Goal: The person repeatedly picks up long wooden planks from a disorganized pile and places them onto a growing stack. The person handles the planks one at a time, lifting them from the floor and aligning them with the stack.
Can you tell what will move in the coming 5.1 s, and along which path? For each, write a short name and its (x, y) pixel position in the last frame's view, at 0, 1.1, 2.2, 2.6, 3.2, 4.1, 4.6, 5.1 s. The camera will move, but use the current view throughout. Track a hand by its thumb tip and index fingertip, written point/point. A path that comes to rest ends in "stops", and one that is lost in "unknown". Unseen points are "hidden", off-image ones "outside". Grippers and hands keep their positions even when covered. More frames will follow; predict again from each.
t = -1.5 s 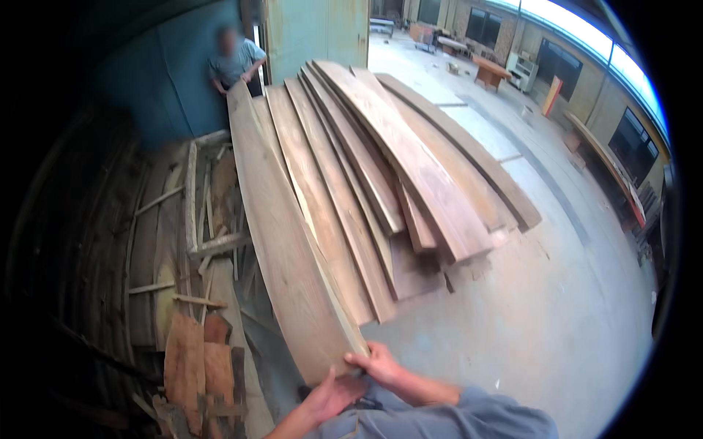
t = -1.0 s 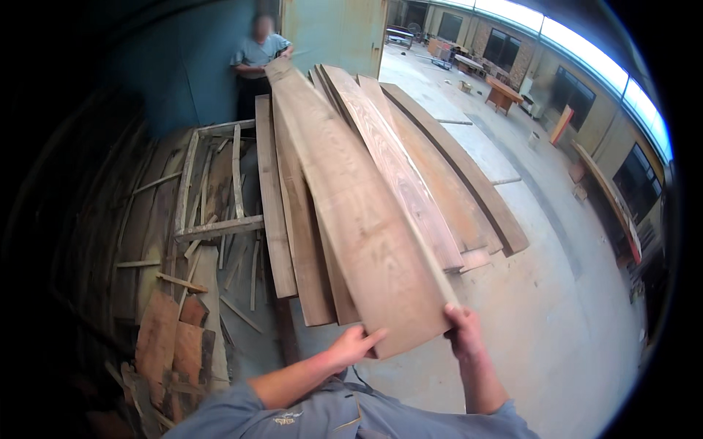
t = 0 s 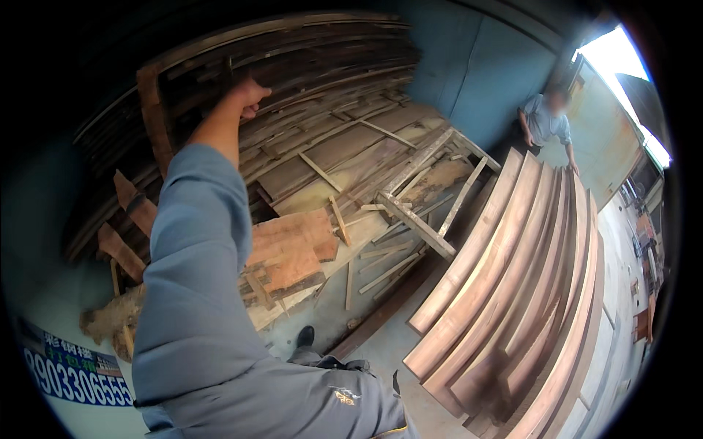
left hand: (273, 92)/(251, 77) (300, 319)/(292, 311) (268, 332)/(266, 334) (296, 304)/(292, 304) (300, 324)/(296, 317) (273, 330)/(271, 333) (273, 332)/(270, 336) (291, 323)/(287, 329)
right hand: (462, 409)/(460, 407) (446, 398)/(441, 399) (449, 415)/(462, 409) outside outside (398, 426)/(397, 427) (398, 421)/(397, 424) (403, 389)/(404, 391)

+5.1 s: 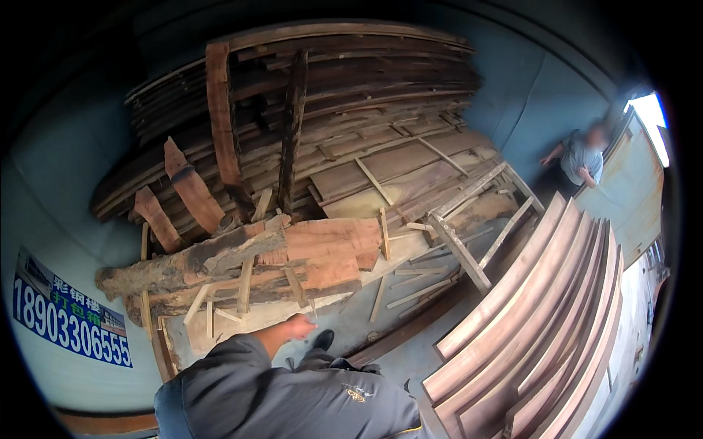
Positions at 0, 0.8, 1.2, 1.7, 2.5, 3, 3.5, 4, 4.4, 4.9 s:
left hand: (317, 325)/(311, 330) (297, 329)/(295, 332) (300, 326)/(298, 328) (298, 329)/(296, 330) (301, 326)/(299, 328) (303, 323)/(300, 325) (331, 275)/(330, 273) (320, 251)/(317, 245) (325, 271)/(315, 241) (329, 262)/(316, 238)
right hand: (409, 409)/(408, 412) (391, 432)/(390, 436) (381, 437)/outside (382, 435)/(381, 438) (384, 437)/outside (385, 438)/(384, 438) (390, 395)/(395, 396) (405, 255)/(414, 249) (378, 222)/(390, 199) (371, 215)/(378, 205)

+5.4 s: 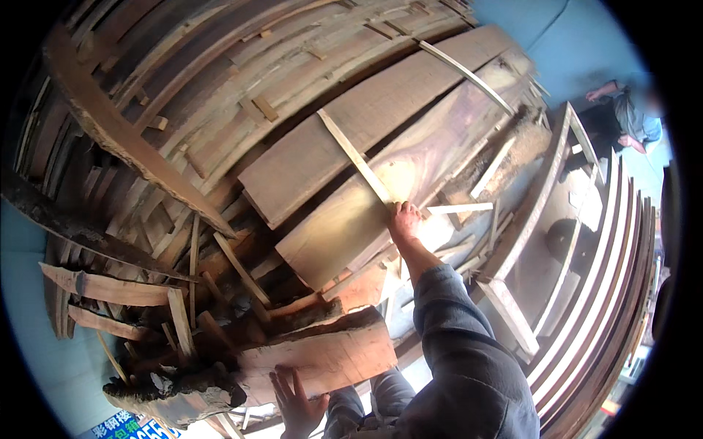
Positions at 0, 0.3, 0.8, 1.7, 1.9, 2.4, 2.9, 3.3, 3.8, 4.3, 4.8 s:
long plank with yellow and purple grain: (420, 156) (420, 156) (420, 156) (420, 156) (420, 156) (441, 145) (435, 139) (499, 113) (578, 138) (613, 242) (571, 256)
thin pale wooden spacer stick: (356, 157) (398, 202) (439, 277) (405, 296) (413, 313) stops
left hand: (329, 396)/(294, 373) (327, 399)/(296, 372) (322, 398)/(297, 372) (299, 315)/(271, 293) (296, 258)/(281, 261) (291, 247)/(303, 248) (282, 235)/(291, 241) (250, 226)/(263, 225) unknown
right hand: (396, 217)/(399, 206) (440, 262)/(445, 255) (446, 335)/(452, 333) (414, 320)/(418, 312) (426, 358)/(430, 351) (435, 397)/(440, 393) (432, 403)/(436, 398) (435, 374)/(434, 360) unknown

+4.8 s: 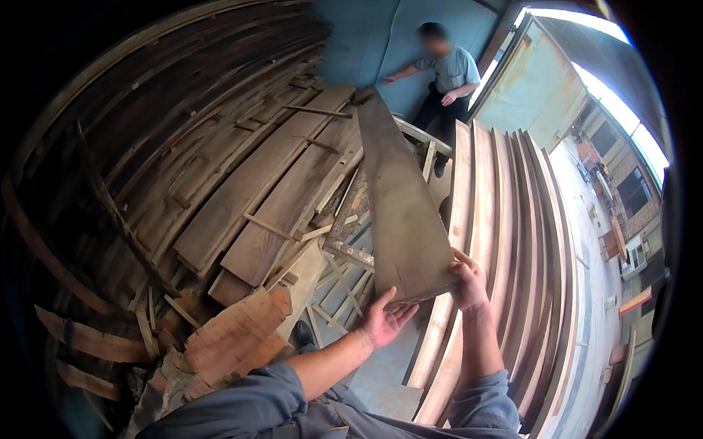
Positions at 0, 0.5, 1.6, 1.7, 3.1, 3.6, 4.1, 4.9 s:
long plank with yellow and purple grain: (400, 203) (386, 200) (390, 251) (393, 254) (417, 273) (410, 271) (414, 273) (426, 233)
left hand: (394, 288)/(405, 289) (374, 289)/(384, 293) (333, 393)/(338, 390) (333, 396)/(338, 392) (354, 407)/(338, 415) (347, 397)/(335, 409) (355, 406)/(334, 403) (196, 265)/(193, 274)
right hand: (456, 265)/(446, 246) (429, 268)/(418, 253) (379, 395)/(374, 388) (379, 398)/(374, 390) (388, 414)/(386, 411) (370, 408)/(366, 403) (382, 416)/(378, 414) (376, 365)/(396, 351)

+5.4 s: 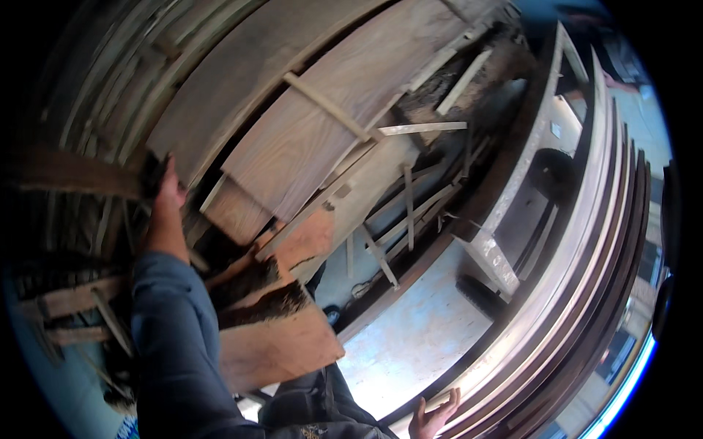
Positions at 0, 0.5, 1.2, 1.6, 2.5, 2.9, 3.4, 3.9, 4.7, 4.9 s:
long wide brown wooden plank: (247, 66) (294, 30) outside (411, 21) (421, 40) (423, 27) (486, 81) (513, 151) (531, 214) (542, 244)
left hand: (174, 152)/(183, 161) (175, 153)/(187, 163) (207, 204)/(236, 193) (349, 221)/(359, 215) (368, 251)/(367, 239) (337, 234)/(351, 227) (322, 357)/(363, 355) (397, 397)/(419, 384) (350, 388)/(364, 376) (371, 418)/(374, 402)
right hand: (422, 402)/(454, 392) (419, 400)/(453, 391) (414, 399)/(447, 387) (414, 392)/(446, 380) (414, 395)/(446, 383) (413, 392)/(447, 380) (424, 425)/(423, 368) (423, 402)/(432, 380) outside/(429, 423) outside

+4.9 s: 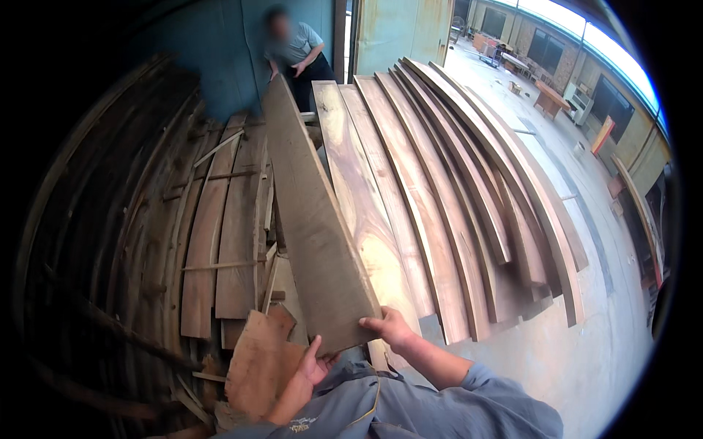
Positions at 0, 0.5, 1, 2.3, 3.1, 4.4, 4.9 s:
long wide brown wooden plank: (308, 214) (363, 225) (407, 214) (425, 203) (432, 224) (424, 217) (426, 210)
left hand: (318, 337)/(329, 338) (366, 361)/(367, 364) (417, 334)/(409, 338) (445, 337)/(432, 345) (448, 336)/(422, 343) (433, 332)/(412, 346) (432, 330)/(416, 348)
right hand: (362, 321)/(365, 316) (415, 350)/(412, 346) (462, 318)/(451, 318) (477, 329)/(464, 325) (483, 350)/(473, 351) (479, 361)/(476, 356) (473, 362)/(468, 357)

